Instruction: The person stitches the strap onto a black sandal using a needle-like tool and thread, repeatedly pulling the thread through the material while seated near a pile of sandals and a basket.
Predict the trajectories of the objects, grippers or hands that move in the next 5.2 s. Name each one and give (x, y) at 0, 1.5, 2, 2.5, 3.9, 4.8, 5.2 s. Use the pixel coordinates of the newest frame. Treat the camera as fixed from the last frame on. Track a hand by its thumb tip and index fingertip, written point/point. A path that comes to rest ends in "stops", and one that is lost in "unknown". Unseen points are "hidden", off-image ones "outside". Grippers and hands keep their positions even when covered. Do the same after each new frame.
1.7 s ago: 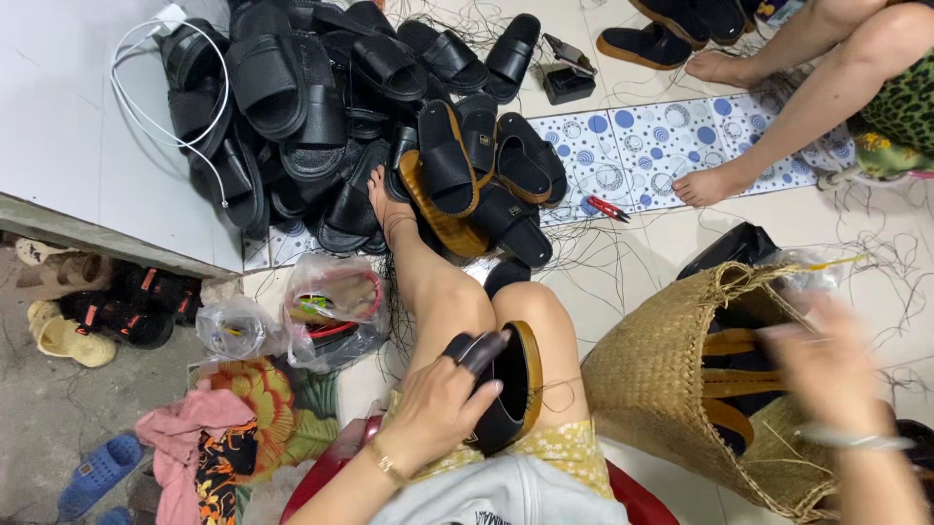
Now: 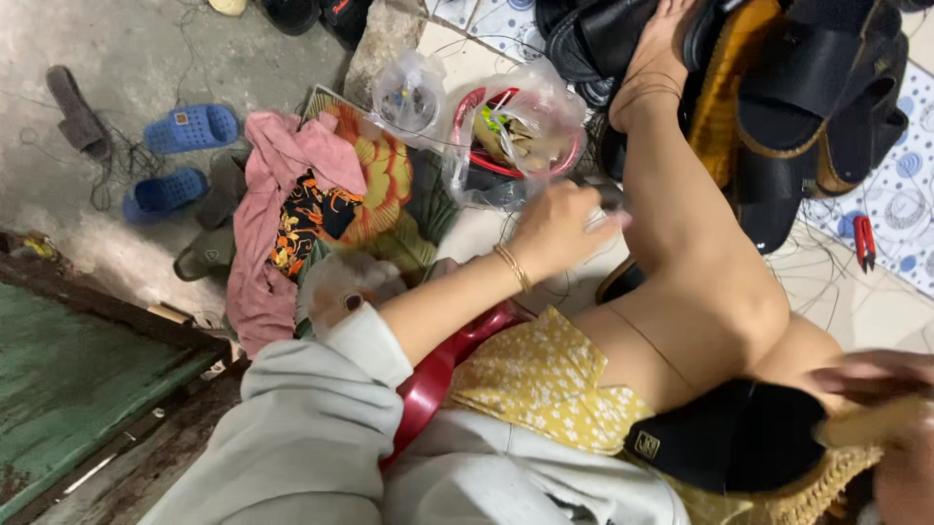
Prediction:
black sandal with tan sole: (737, 437) (737, 437) (737, 437) (714, 450) (708, 438) (717, 449) (718, 442)
red tool basket in clear plastic bag: (517, 139) (755, 54) (720, 489) outside outside (617, 487) (617, 487)
wooden-handled awl: (868, 424) hidden hidden hidden (675, 521) hidden hidden
left hand: (624, 220)/(585, 219) (639, 223)/(562, 229) (660, 270)/(725, 228) (723, 371)/(797, 336) (750, 354)/(773, 335) (756, 365)/(784, 347) (755, 359)/(784, 340)

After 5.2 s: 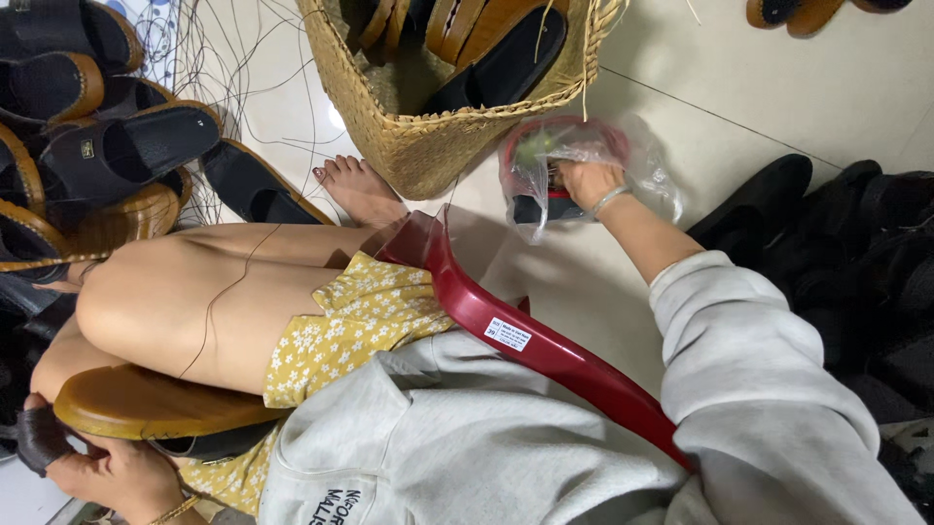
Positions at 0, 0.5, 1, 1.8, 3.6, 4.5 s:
wooden-handled awl: hidden hidden hidden hidden (484, 364) (436, 414)
left hand: (70, 413)/(33, 405) (84, 406)/(36, 407) (77, 405)/(28, 405) (82, 403)/(37, 404) (320, 413)/(314, 399) (389, 342)/(386, 332)
right hand: (568, 170)/(570, 176) (547, 164)/(548, 149) (559, 168)/(557, 151) (548, 166)/(552, 171) (471, 299)/(479, 305) (411, 357)/(410, 362)

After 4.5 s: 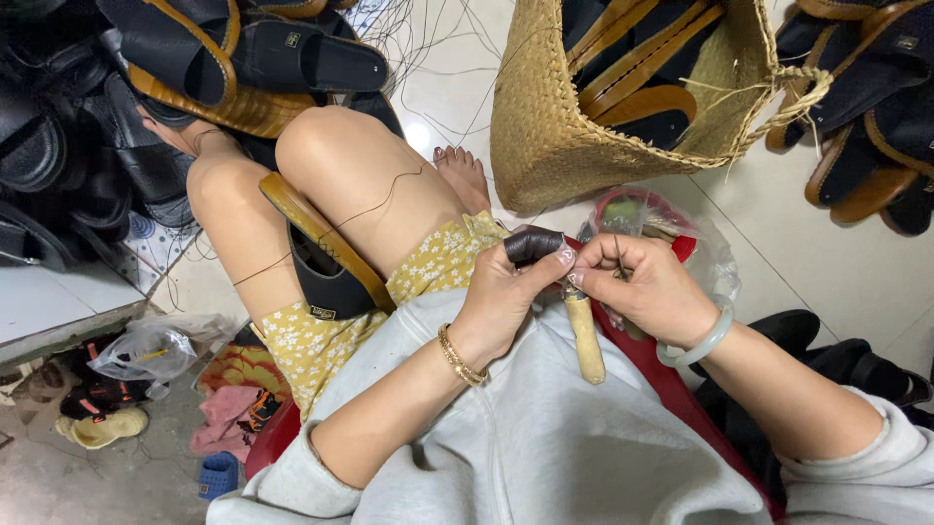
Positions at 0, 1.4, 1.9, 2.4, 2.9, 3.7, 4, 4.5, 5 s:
black sandal with tan sole: (327, 255) (327, 255) (327, 255) (327, 255) (327, 255) (327, 255) (327, 255) (307, 239) (300, 253)
wooden-handled awl: (582, 330) (587, 298) (580, 302) (572, 302) (578, 300) (406, 226) (370, 303) (392, 246) (363, 232)
dark stitching thread: (372, 207) (372, 207) (372, 207) (372, 207) (372, 207) (372, 207) (385, 250) (406, 324) (350, 312)
left hand: (575, 255)/(569, 249) (543, 238)/(541, 238) (528, 239)/(526, 238) (522, 241)/(520, 243) (527, 242)/(524, 243) (268, 285)/(247, 263) (289, 294)/(283, 257) (312, 276)/(306, 260) (111, 478)/(104, 483)
right hand: (580, 277)/(579, 280) (637, 258)/(629, 249) (657, 239)/(653, 229) (680, 260)/(671, 251) (647, 250)/(650, 251) (387, 246)/(383, 220) (349, 321)/(354, 318) (389, 280)/(389, 247) (384, 244)/(335, 228)

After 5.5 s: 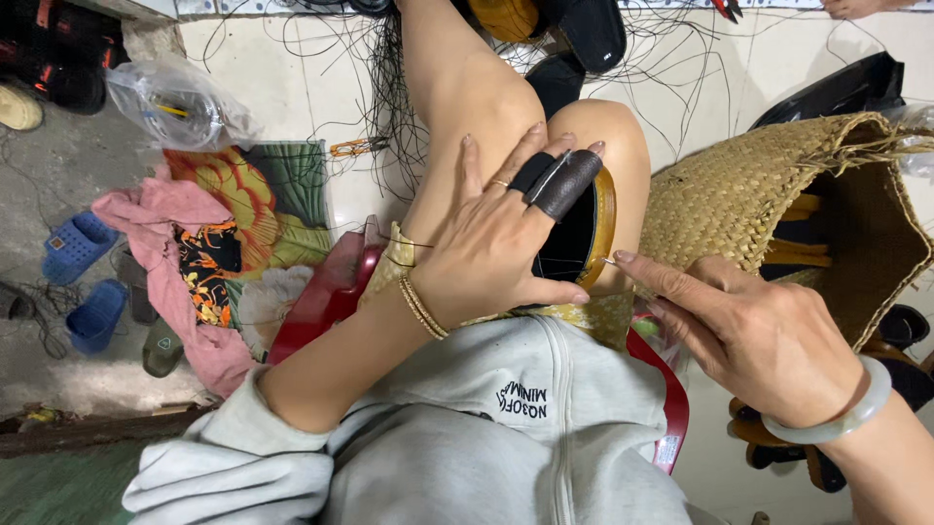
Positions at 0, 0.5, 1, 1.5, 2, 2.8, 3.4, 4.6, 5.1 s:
black sandal with tan sole: (576, 226) (584, 227) (586, 224) (586, 231) (588, 228) (573, 239) (576, 230) (551, 251) (551, 251)
wooden-handled awl: (645, 287) (637, 268) (632, 263) hidden hidden (641, 276) hidden outside outside
dark stitching thread: (416, 244) (416, 244) (416, 244) (416, 244) (416, 244) (566, 256) (642, 263) (634, 290) (634, 290)
left hand: (583, 306)/(592, 153) (603, 287)/(605, 152) (600, 279)/(568, 193) (602, 292)/(612, 159) (602, 290)/(614, 158) (560, 245)/(573, 220) (583, 263)/(545, 257) (570, 241)/(564, 236) (566, 230)/(556, 229)
right hand: (657, 312)/(631, 257) (653, 294)/(632, 263) (653, 281)/(627, 258) (652, 289)/(607, 220) (632, 268)/(617, 214) (630, 287)/(624, 230) (784, 325)/(716, 275) outside outside

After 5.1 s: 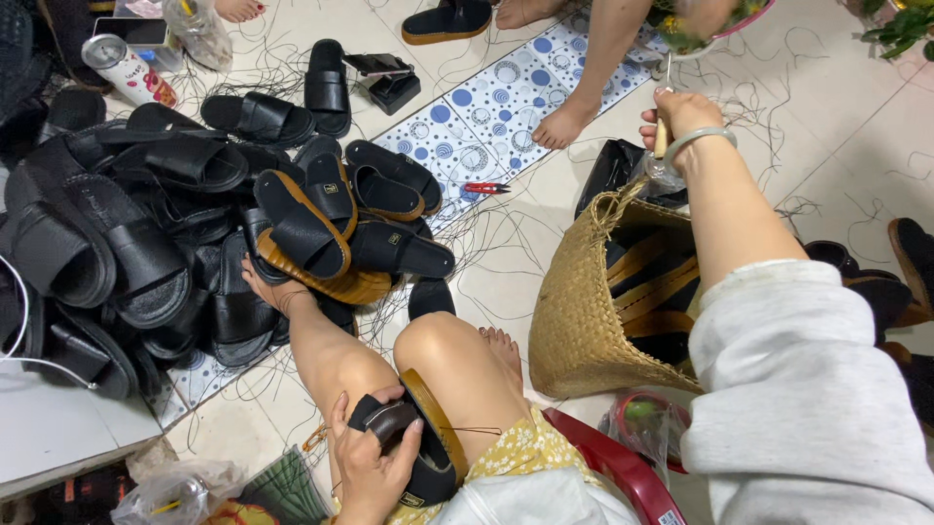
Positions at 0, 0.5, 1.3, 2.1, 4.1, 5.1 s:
black sandal with tan sole: (426, 437) (422, 440) (423, 440) (427, 437) (386, 431) (382, 430)
wooden-handled awl: (663, 128) (658, 123) (655, 118) (696, 54) hidden hidden
left hand: (416, 421)/(412, 423) (414, 420)/(408, 425) (414, 422)/(409, 428) (414, 419)/(410, 421) (365, 408)/(362, 417) (366, 403)/(357, 409)
right hand: (657, 91)/(657, 103) (652, 92)/(654, 99) (649, 83)/(652, 92) (673, 112)/(675, 111) (670, 421)/(665, 428) (651, 433)/(653, 433)

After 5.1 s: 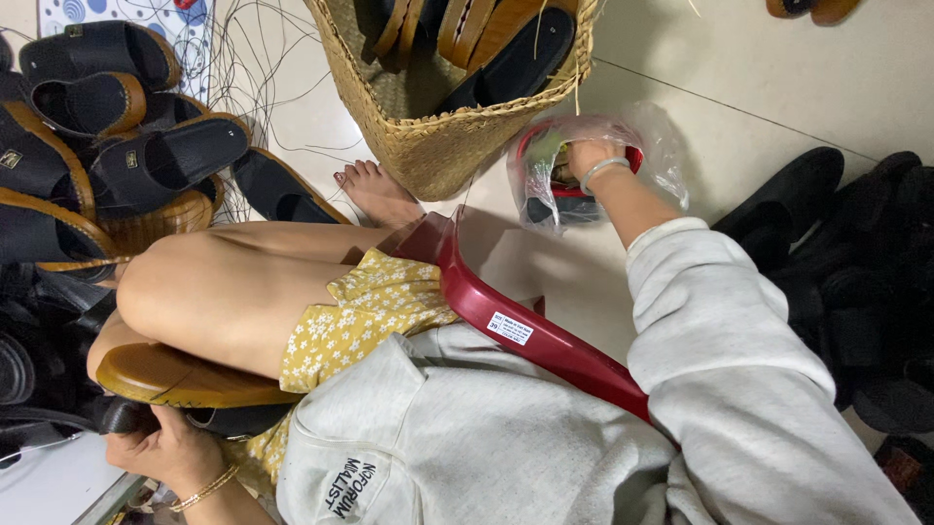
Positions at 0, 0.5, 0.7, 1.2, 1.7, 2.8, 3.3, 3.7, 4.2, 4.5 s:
right hand: (568, 165)/(574, 161) (567, 163)/(564, 156) (578, 164)/(582, 161) (595, 169)/(585, 141) (564, 145)/(565, 152) (581, 164)/(577, 160) (584, 158)/(582, 161) (571, 205)/(572, 202) (598, 167)/(596, 161) (601, 171)/(594, 162)

